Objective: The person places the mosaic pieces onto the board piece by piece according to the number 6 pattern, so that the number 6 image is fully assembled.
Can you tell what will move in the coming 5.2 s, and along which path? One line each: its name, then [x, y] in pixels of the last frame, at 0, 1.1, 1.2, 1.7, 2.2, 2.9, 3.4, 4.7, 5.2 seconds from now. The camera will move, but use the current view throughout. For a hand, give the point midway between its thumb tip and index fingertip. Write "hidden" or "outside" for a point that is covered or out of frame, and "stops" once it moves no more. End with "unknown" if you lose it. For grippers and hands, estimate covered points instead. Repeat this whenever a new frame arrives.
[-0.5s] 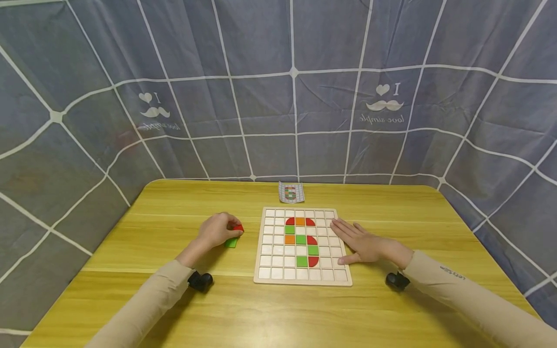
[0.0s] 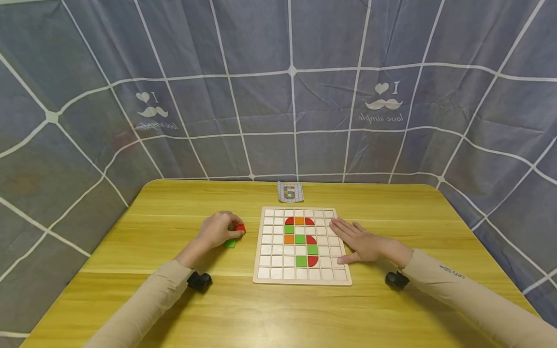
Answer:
red quarter-circle mosaic piece: [240, 228] [264, 238] [268, 239] [279, 243] [286, 254] [289, 259] stops
left hand: [237, 231] [262, 241] [266, 242] [279, 246] [285, 257] [288, 262] [288, 262] [261, 240] [233, 238]

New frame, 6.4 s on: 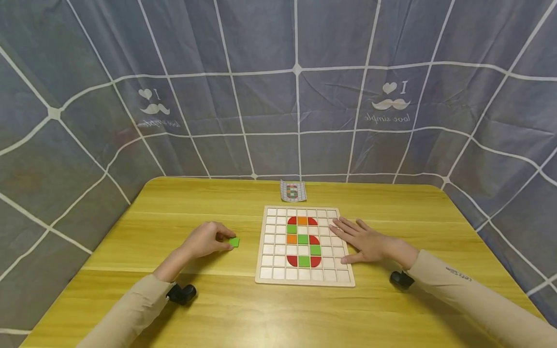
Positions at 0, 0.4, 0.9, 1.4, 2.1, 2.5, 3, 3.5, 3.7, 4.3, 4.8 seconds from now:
green square mosaic piece: [233, 242] [233, 241] [234, 241] [233, 242] [237, 241] [246, 241] [265, 239] [283, 242] [287, 244] [291, 251] [292, 251]
left hand: [229, 243] [229, 244] [229, 244] [229, 244] [231, 244] [242, 243] [261, 242] [279, 244] [284, 247] [288, 251] [287, 251]

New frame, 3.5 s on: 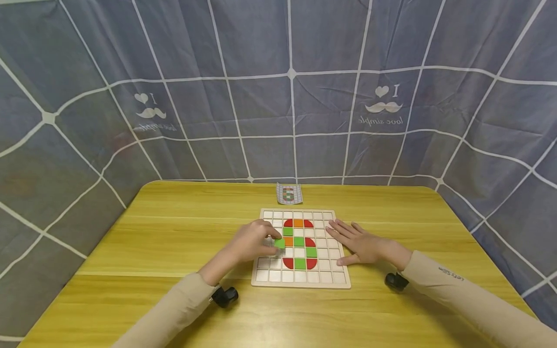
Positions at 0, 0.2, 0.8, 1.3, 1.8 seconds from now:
green square mosaic piece: [279, 244] [284, 245] [287, 252] stops
left hand: [275, 246] [280, 248] [284, 253] stops

